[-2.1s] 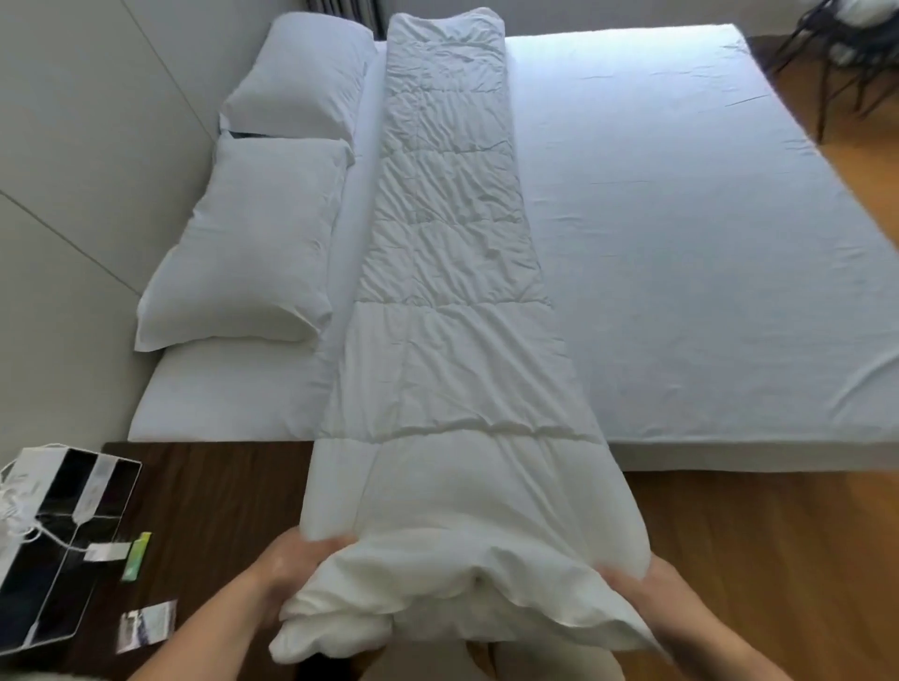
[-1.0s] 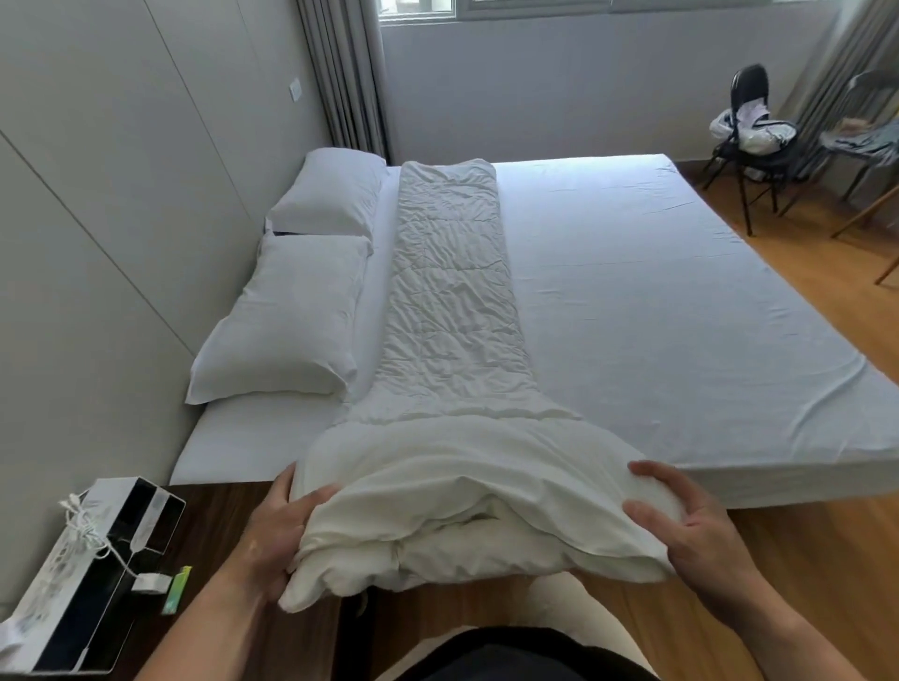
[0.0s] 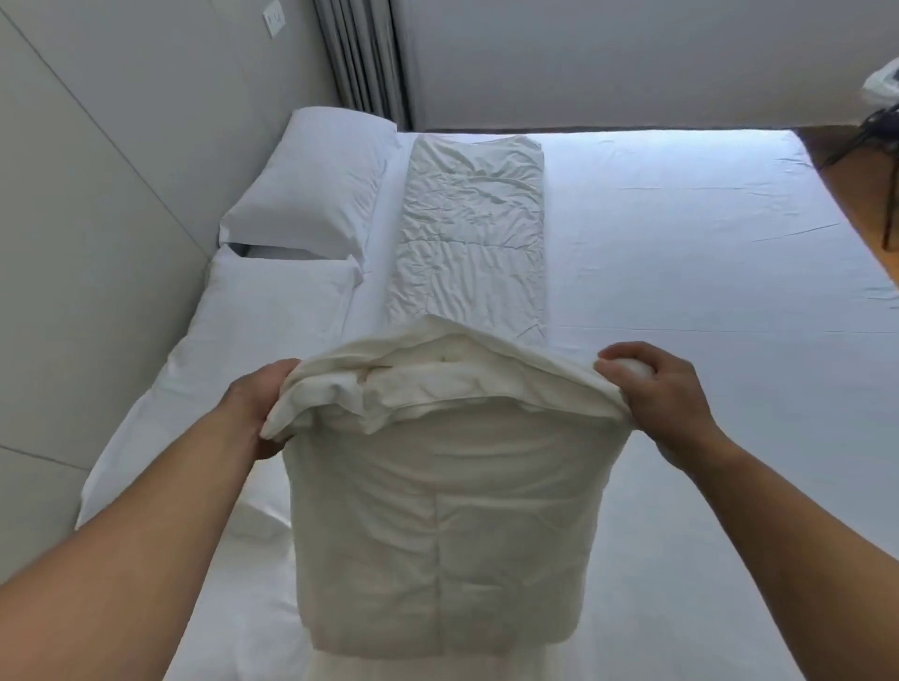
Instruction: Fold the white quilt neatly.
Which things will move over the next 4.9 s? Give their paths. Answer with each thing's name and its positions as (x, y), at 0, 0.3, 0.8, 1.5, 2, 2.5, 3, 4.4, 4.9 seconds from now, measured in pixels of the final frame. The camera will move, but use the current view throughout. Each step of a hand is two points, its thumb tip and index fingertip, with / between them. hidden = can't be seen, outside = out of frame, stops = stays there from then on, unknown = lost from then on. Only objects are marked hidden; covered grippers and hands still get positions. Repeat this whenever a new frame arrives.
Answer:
white quilt: (452, 435) (455, 360) (456, 349) (456, 371) (459, 401) (448, 415) (454, 430) outside outside
left hand: (305, 364)/(315, 377) (369, 328)/(371, 338) (416, 333)/(400, 317) (404, 326)/(387, 321) (434, 347)/(424, 329) (386, 463)/(360, 434) (372, 562)/(358, 537) outside outside
right hand: (596, 363)/(595, 360) (540, 320)/(554, 311) (498, 360)/(527, 347) (505, 355)/(530, 347) (491, 348)/(509, 334) (509, 485)/(538, 454) (510, 608)/(525, 583) unknown

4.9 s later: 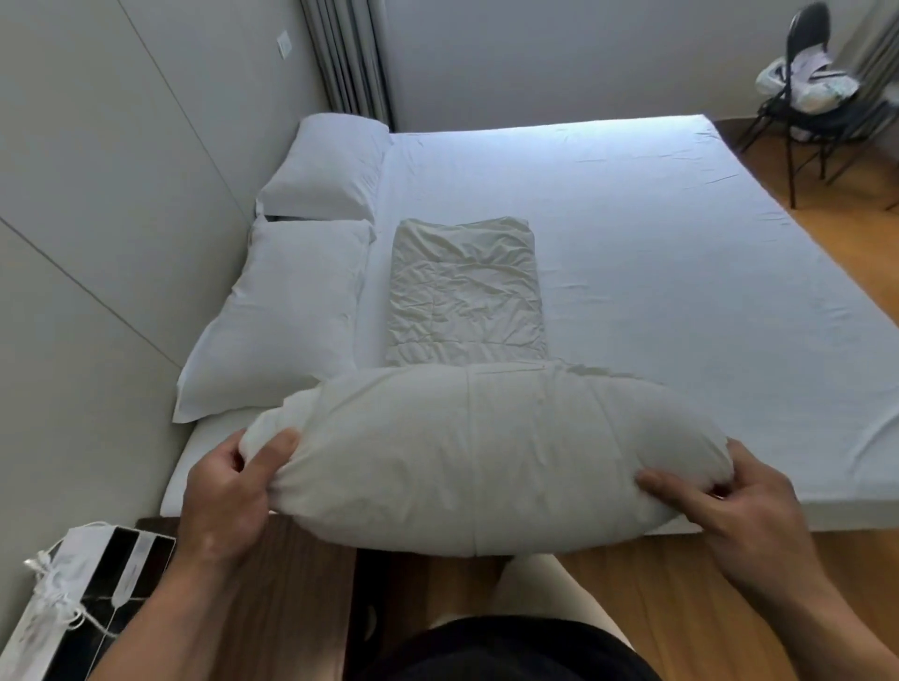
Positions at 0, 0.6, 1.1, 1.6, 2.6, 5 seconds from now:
white quilt: (475, 407) (470, 327) (463, 304) (468, 326) stops
left hand: (300, 426)/(293, 442) (377, 144)/(370, 155) (398, 129)/(392, 140) (427, 251)/(408, 251) (452, 228)/(446, 216) (395, 311)/(397, 326)
right hand: (640, 489)/(663, 464) (588, 137)/(603, 158) (532, 116)/(546, 138) (501, 249)/(524, 251) (485, 222)/(498, 212) (534, 296)/(532, 323)

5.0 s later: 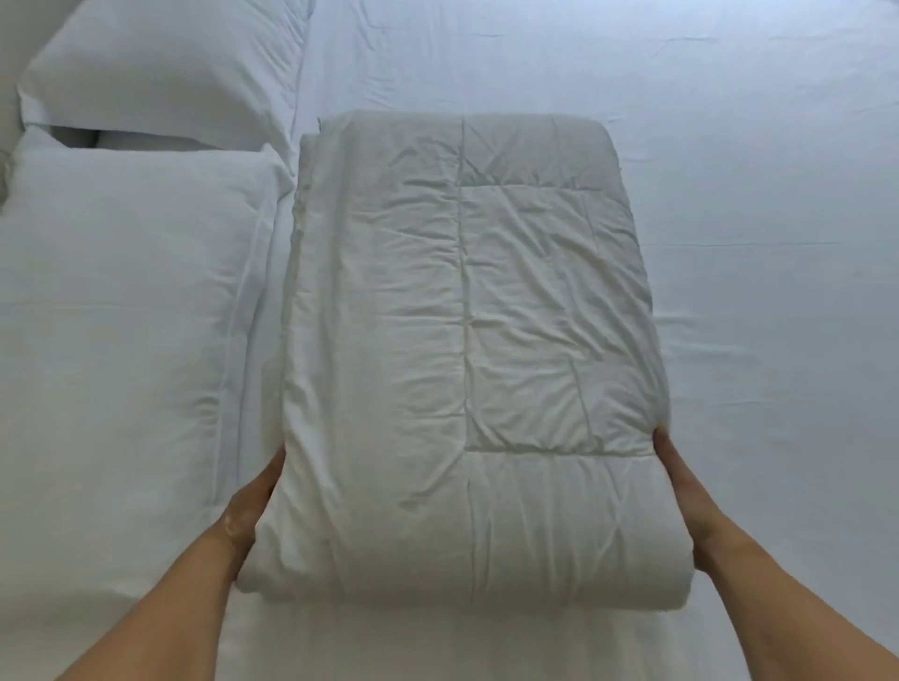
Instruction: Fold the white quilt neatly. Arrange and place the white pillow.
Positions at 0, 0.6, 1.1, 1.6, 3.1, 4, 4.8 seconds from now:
white quilt: (471, 365) (477, 424) (484, 482) (496, 418) stops
white pillow: (126, 358) (126, 358) (126, 358) (126, 358) (232, 404) (561, 308) (726, 518)

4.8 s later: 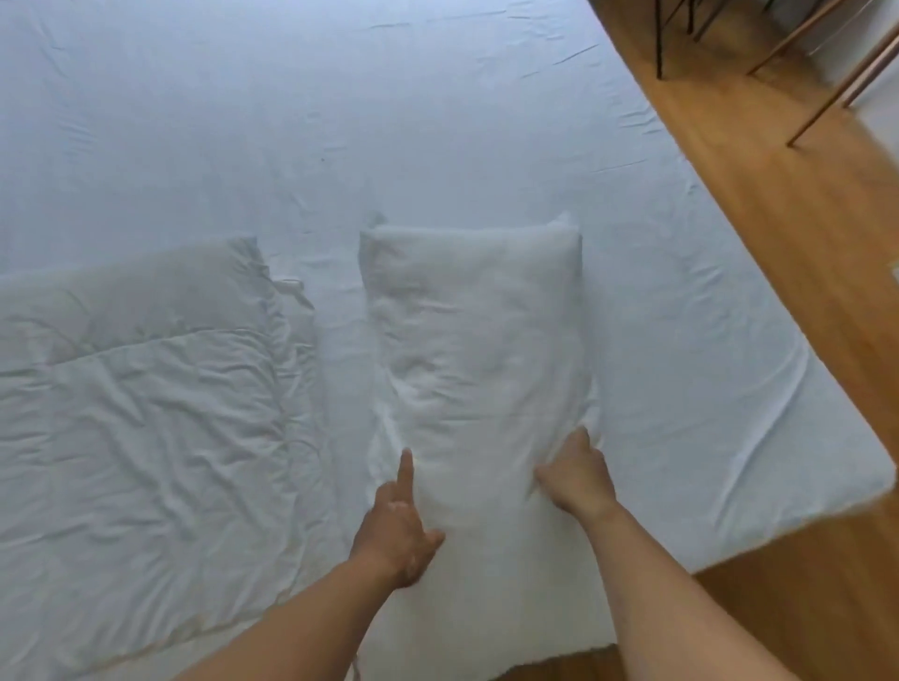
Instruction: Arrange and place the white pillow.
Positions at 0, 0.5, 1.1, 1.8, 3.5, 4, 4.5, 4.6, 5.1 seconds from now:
white quilt: (148, 449) (148, 449) (167, 451) outside hidden hidden (164, 475) (150, 474) (2, 439)
white pillow: (485, 435) (382, 291) stops
left hand: (448, 522)/(399, 442) (31, 470)/outside outside/(5, 485) outside unknown
right hand: (537, 470)/(580, 435) (190, 441)/(269, 374) (207, 428)/(261, 397) (67, 475)/(103, 463) unknown

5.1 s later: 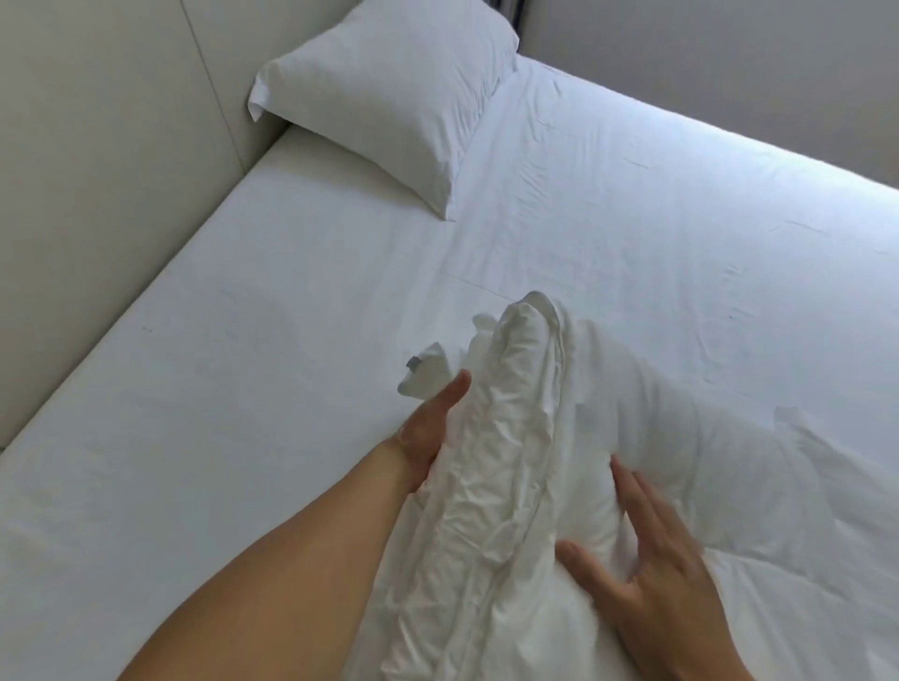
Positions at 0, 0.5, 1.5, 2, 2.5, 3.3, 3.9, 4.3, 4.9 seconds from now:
white quilt: (604, 527) (638, 492) (601, 544) (499, 516) (135, 392) (147, 405) (183, 361) (226, 347) (225, 326)
left hand: (481, 367)/(505, 381) (607, 475)/(524, 378) (516, 461)/(460, 392) (380, 441)/(363, 406) (42, 228)/(14, 198) (221, 336)/(217, 289) (418, 358)/(438, 352) (382, 342)/(389, 336) (431, 303)/(447, 304)
right hand: (574, 555)/(611, 453) (524, 521)/(568, 450) (743, 474)/(704, 486) unknown

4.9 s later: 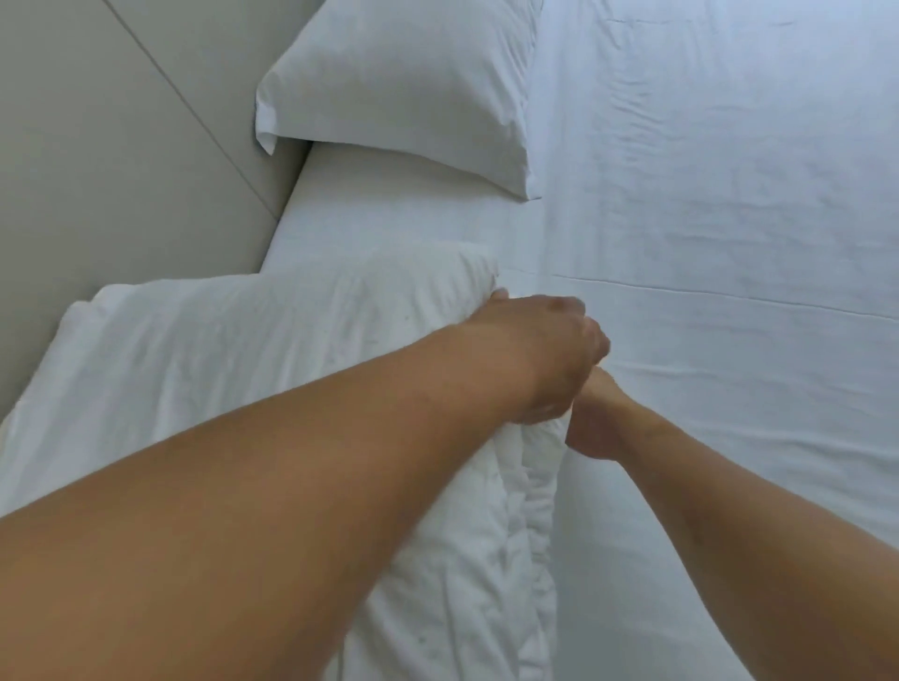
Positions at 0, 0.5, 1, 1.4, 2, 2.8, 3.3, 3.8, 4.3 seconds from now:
white quilt: (288, 463) (122, 606) outside outside outside (266, 588) (192, 518) (313, 427) (336, 410)
white pillow: (414, 81) (414, 81) (414, 81) (414, 81) (414, 81) (414, 81) (414, 81) (414, 81) (414, 101)
left hand: (573, 355)/(595, 346) (502, 558)/(446, 414) outside outside outside (288, 479)/(257, 410) (347, 368)/(316, 299) (410, 369)/(393, 329) (413, 361)/(396, 323)
right hand: (521, 383)/(519, 384) (316, 376)/(346, 279) (384, 439)/(453, 344) (393, 468)/(448, 352) (286, 658)/(311, 497) (448, 424)/(466, 350) (418, 423)/(447, 350) (482, 210)/(517, 184) (512, 179)/(512, 188)

